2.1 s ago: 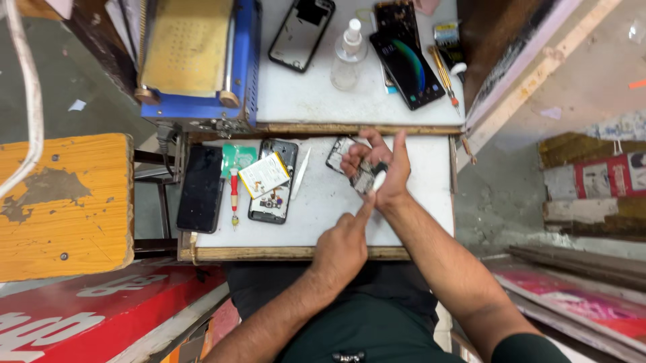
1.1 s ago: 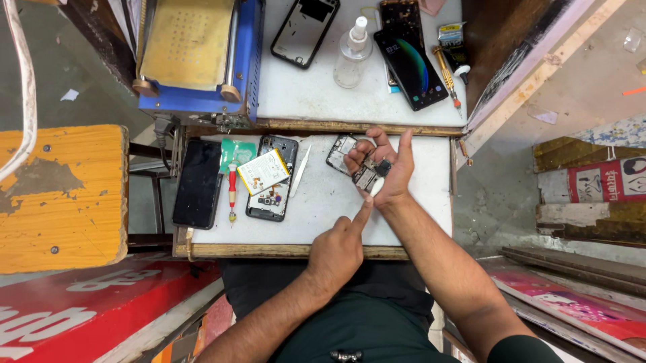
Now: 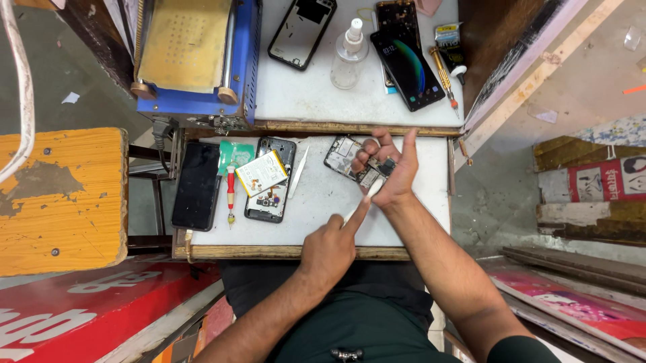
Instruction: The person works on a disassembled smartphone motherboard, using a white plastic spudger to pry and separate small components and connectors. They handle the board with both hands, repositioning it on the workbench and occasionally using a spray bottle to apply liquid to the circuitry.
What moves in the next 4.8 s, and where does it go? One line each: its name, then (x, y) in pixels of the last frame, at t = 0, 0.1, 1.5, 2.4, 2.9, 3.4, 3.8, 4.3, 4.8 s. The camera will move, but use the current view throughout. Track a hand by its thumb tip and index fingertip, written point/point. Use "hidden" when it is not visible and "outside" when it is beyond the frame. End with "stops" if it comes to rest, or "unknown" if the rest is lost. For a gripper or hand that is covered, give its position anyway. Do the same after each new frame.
small phone motherboard: (376, 172) (370, 173) (372, 169) (377, 174) (369, 175) (348, 174) (336, 170) (358, 159) (361, 155)
white plastic toothbrush: (369, 194) (368, 192) (361, 187) (361, 176) (355, 170) (319, 177) (308, 153) (342, 164) (367, 178)
left hand: (346, 230)/(367, 196) (345, 229)/(364, 196) (341, 226)/(359, 189) (339, 217)/(353, 182) (338, 217)/(351, 181) (338, 196)/(316, 167) (320, 177)/(301, 140) (328, 200)/(337, 169) (339, 212)/(357, 179)
right hand: (418, 130)/(377, 136) (411, 131)/(371, 139) (416, 124)/(372, 130) (414, 124)/(374, 130) (399, 123)/(360, 133) (378, 124)/(350, 126) (369, 129)/(330, 133) (375, 124)/(359, 131) (386, 121)/(363, 132)

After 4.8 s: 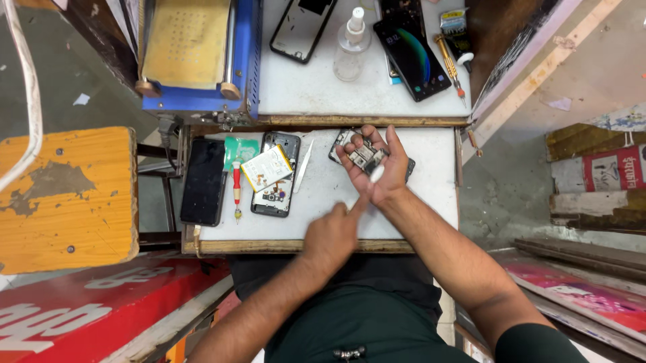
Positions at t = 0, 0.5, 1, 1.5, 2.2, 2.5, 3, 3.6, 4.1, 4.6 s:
small phone motherboard: (366, 157) (366, 162) (361, 164) (314, 188) (327, 190) (328, 191) (341, 179) (358, 163) (361, 169) (362, 174)
white plastic toothbrush: (373, 179) (371, 184) (367, 183) (299, 192) (302, 186) (302, 187) (314, 179) (328, 169) (352, 192) (359, 201)
left hand: (346, 213)/(363, 181) (346, 217)/(362, 186) (349, 215)/(354, 187) (318, 195)/(319, 194) (319, 196)/(322, 200) (319, 198)/(323, 205) (313, 207)/(316, 195) (326, 187)/(324, 177) (337, 210)/(333, 201) (347, 215)/(341, 202)
right hand: (391, 123)/(368, 134) (392, 125)/(366, 139) (386, 125)/(360, 143) (297, 160)/(289, 134) (200, 293)/(173, 278) (193, 283)/(179, 269) (284, 214)/(272, 191) (383, 126)/(361, 134) (390, 128)/(366, 143) (391, 132)/(366, 146)

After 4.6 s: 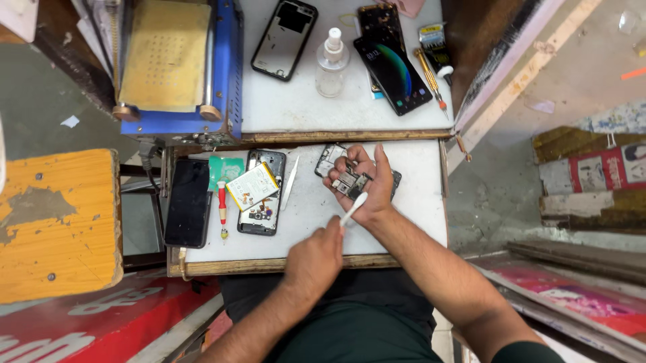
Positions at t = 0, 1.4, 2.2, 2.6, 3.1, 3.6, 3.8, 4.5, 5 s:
small phone motherboard: (351, 185) (335, 191) (320, 212) (322, 210) (318, 211) (321, 208) stops
white plastic toothbrush: (350, 212) (281, 222) (273, 234) (283, 232) (284, 219) (298, 214) (298, 210) (303, 209) (299, 200)
left hand: (338, 227)/(332, 214) (299, 231)/(292, 218) (290, 255)/(281, 228) (295, 266)/(286, 234) (298, 258)/(286, 222) (309, 260)/(311, 219) (308, 256)/(309, 215) (309, 263)/(311, 220) (309, 246)/(307, 206)
right hand: (379, 142)/(354, 157) (340, 164)/(332, 162) (326, 233)/(329, 205) (326, 233)/(334, 206) (318, 231)/(323, 195) (324, 222)/(325, 197) stops

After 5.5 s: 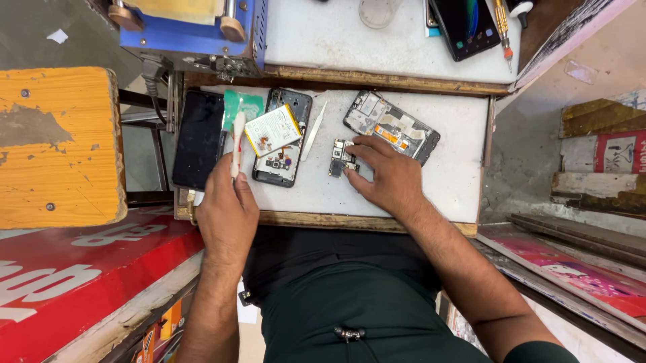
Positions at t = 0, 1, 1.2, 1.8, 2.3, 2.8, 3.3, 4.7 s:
small phone motherboard: (342, 158) (343, 162) (342, 162) (356, 168) (357, 171) (357, 174) (360, 178) (354, 158)
white plastic toothbrush: (236, 153) (259, 141) (259, 151) stops
left hand: (241, 177)/(229, 152) (241, 158)/(232, 141) (264, 169)/(260, 157) (347, 184)/(341, 177) (352, 185)/(346, 177) (351, 185)/(345, 178) (351, 186)/(347, 179) (216, 70)/(205, 67)
right hand: (348, 171)/(350, 151) (344, 177)/(349, 152) (345, 178)/(348, 154) (361, 173)/(359, 153) (362, 177)/(359, 163) (363, 178)/(362, 168) (366, 183)/(362, 171) (360, 162)/(358, 142)

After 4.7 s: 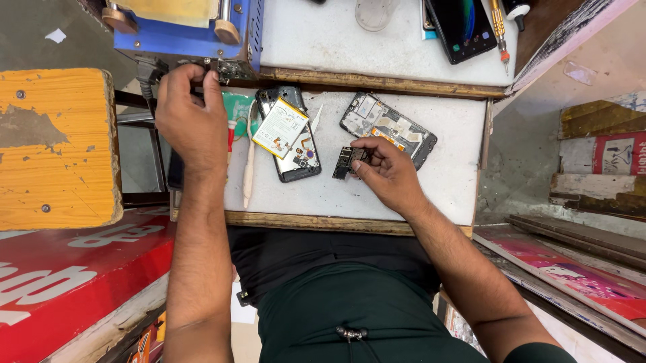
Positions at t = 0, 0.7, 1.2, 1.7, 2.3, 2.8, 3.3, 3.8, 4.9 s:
small phone motherboard: (349, 161) (356, 168) (363, 177) (359, 167) (365, 178) (364, 178) (366, 170) (364, 169) (357, 165)
small thin metal blade: hidden hidden (334, 187) (327, 213) (337, 198) (346, 184) hidden hidden hidden
left hand: (209, 73)/(199, 70) (306, 174)/(295, 149) (340, 193)/(336, 179) (315, 205)/(315, 195) (334, 213)/(330, 207) (346, 183)/(345, 175) (351, 178)/(351, 165) (347, 175)/(346, 163) (341, 168)/(341, 160)
right hand: (355, 165)/(354, 146) (363, 166)/(363, 149) (374, 171)/(371, 155) (369, 163)/(368, 148) (377, 171)/(374, 157) (376, 173)/(372, 161) (374, 172)/(364, 159) (370, 172)/(360, 155) (360, 168)/(353, 153)

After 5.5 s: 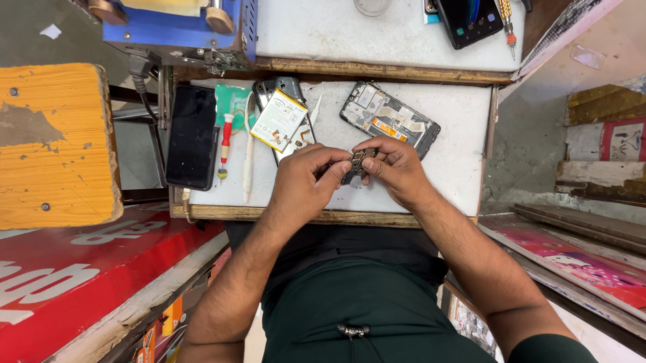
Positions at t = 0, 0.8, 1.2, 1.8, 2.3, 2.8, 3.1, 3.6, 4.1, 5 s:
left hand: (346, 165)/(349, 159) (340, 166)/(341, 152) (340, 165)/(341, 152) (337, 157)/(339, 150) (337, 157)/(338, 153) (336, 163)/(336, 159) (338, 163)/(340, 162) (338, 167)/(341, 154) (341, 167)/(340, 158) (335, 169)/(337, 152)

